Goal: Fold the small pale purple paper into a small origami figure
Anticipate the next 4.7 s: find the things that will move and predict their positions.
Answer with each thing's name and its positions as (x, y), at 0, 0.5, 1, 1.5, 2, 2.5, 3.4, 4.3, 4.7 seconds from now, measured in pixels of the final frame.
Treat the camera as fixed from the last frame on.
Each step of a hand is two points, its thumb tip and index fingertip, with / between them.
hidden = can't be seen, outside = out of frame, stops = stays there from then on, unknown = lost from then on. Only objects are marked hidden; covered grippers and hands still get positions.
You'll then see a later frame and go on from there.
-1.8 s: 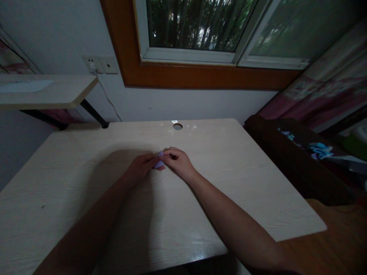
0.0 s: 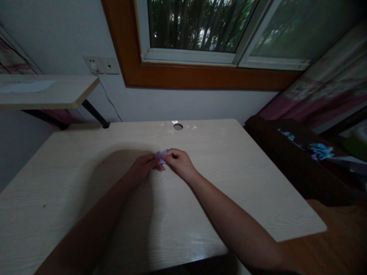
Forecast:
right hand: (162, 156)/(165, 160) (162, 156)/(164, 159) (165, 153)/(166, 158) (171, 148)/(171, 153) (162, 156)/(162, 158) (165, 153)/(167, 160) (169, 149)/(169, 159) (165, 155)/(167, 163) (164, 155)/(166, 163)

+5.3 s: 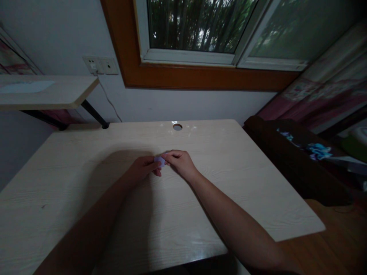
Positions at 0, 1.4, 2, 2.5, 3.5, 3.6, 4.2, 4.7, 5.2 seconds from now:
left hand: (162, 163)/(160, 172) (157, 159)/(160, 167) stops
right hand: (163, 156)/(164, 161) (171, 148)/(169, 159) (172, 148)/(169, 159) (171, 148)/(167, 157) (165, 154)/(165, 152) (165, 155)/(165, 152) (165, 155)/(165, 152) (163, 157)/(162, 155) (163, 157)/(163, 156)

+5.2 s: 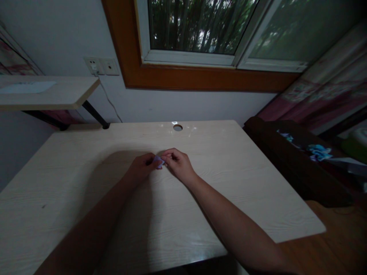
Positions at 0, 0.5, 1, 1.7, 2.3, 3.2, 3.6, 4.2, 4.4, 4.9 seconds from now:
left hand: (161, 162)/(159, 165) (159, 160)/(158, 164) (159, 160)/(157, 163) (159, 161)/(157, 158) (162, 163)/(159, 160) (156, 156)/(155, 157) (155, 154)/(153, 156) (155, 155)/(153, 155) (154, 154)/(152, 154) (156, 155)/(155, 157)
right hand: (163, 158)/(163, 157) (164, 156)/(163, 154) (162, 158)/(162, 156) (164, 156)/(164, 154) (163, 157)/(163, 155) (165, 155)/(162, 159) (156, 165)/(156, 164) (159, 163)/(157, 164) (162, 160)/(160, 161) (166, 154)/(165, 155)

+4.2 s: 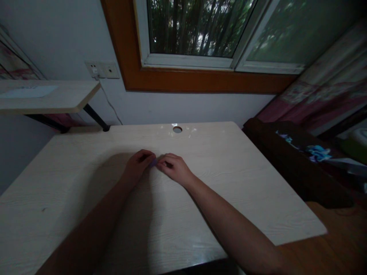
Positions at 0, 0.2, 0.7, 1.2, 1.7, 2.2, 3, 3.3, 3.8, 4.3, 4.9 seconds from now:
small pale purple folded paper: (154, 163) (156, 161) (161, 159) (161, 157) (161, 156) (162, 156) (161, 157) (160, 158) (160, 161) stops
left hand: (154, 157)/(153, 157) (154, 156)/(152, 156) (155, 157)/(155, 159) (154, 157)/(155, 159) (155, 157)/(155, 160) (153, 156)/(154, 158) (156, 158)/(156, 157) (158, 160)/(157, 163) stops
right hand: (158, 165)/(157, 166) (162, 162)/(160, 163) (166, 156)/(165, 157) (162, 158)/(161, 160) (164, 156)/(163, 159) (166, 154)/(165, 158) (163, 156)/(162, 158) (162, 158)/(161, 159) (161, 160)/(160, 161) (161, 159)/(160, 160) (163, 157)/(161, 160)

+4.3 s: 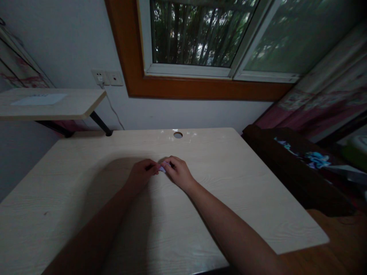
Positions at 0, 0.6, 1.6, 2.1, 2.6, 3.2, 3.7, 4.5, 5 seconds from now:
left hand: (160, 166)/(159, 170) (159, 165)/(158, 170) (158, 165)/(157, 169) (157, 165)/(157, 169) (157, 165)/(157, 169) (154, 162)/(153, 165) (156, 161)/(155, 162) (156, 162)/(158, 159) (156, 162)/(158, 159)
right hand: (163, 165)/(162, 166) (164, 163)/(163, 165) (166, 162)/(164, 164) (166, 161)/(165, 164) (165, 162)/(164, 164) (168, 159)/(167, 161) stops

